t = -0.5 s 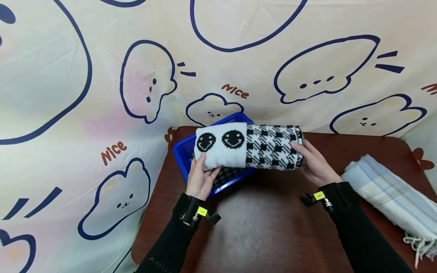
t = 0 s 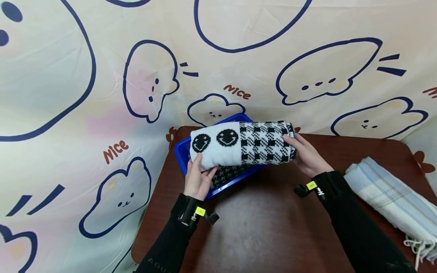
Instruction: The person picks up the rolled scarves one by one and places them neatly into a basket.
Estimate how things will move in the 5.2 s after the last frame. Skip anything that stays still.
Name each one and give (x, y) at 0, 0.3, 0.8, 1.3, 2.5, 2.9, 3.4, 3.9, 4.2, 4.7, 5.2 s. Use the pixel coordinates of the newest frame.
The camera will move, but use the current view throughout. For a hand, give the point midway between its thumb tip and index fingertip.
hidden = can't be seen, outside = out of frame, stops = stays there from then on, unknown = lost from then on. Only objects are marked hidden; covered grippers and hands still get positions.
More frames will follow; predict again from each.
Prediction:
black-and-white checked scarf with smiley faces: (242, 144) (238, 143) (230, 143) (225, 140) (218, 137) stops
left hand: (206, 151) (203, 152) (198, 154) (195, 153) (192, 153) (197, 152) (199, 154) (197, 157) (193, 154) (197, 152) (199, 155)
right hand: (292, 133) (288, 128) (280, 128) (268, 123) (257, 116) (254, 114) (252, 115) (252, 113) (256, 114) (258, 120) (257, 121)

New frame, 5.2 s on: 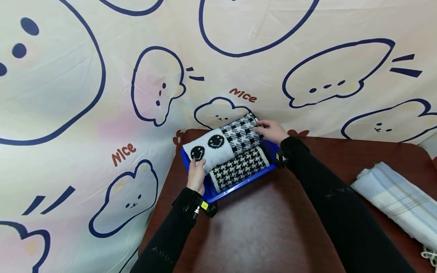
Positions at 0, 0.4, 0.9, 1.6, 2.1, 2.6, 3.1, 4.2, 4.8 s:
left hand: (205, 158) (199, 156) (205, 152) (228, 146) (239, 144) (247, 144) (256, 143) (284, 144) (290, 145)
right hand: (263, 125) (271, 121) (281, 122) (303, 132) (314, 141) (325, 148) (340, 154) (372, 170) (384, 175)

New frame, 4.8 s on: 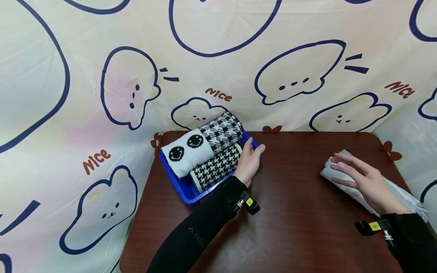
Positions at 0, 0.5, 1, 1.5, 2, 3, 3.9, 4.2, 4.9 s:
light blue plaid fringed scarf: (365, 194) (365, 194) (365, 194) (365, 194) (365, 194) (365, 194) (365, 194) (365, 194) (369, 179)
left hand: (264, 140) (273, 142) (281, 144) (291, 146) (297, 149) (310, 158) (314, 164) (316, 167) (327, 171)
right hand: (344, 160) (355, 165) (368, 170) (384, 175) (399, 181) (428, 192) outside (434, 204) (423, 201)

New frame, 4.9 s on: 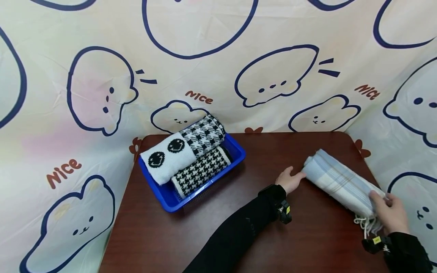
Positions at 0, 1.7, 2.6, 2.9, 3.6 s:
left hand: (306, 170) (319, 164) (317, 166) (315, 168) (312, 171)

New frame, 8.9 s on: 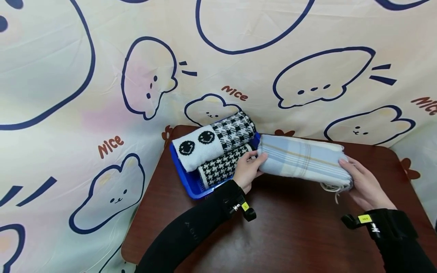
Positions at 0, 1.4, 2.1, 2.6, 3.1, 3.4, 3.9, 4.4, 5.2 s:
light blue plaid fringed scarf: (303, 160) (281, 154) (270, 154) (261, 153) (255, 153) (250, 153) (243, 154) (237, 153) (229, 155)
left hand: (271, 153) (250, 154) (240, 155) (232, 156) (227, 158) (223, 159) (217, 161) (212, 163) (207, 166)
right hand: (350, 158) (324, 148) (311, 144) (302, 143) (294, 141) (288, 140) (281, 138) (273, 136) (263, 136)

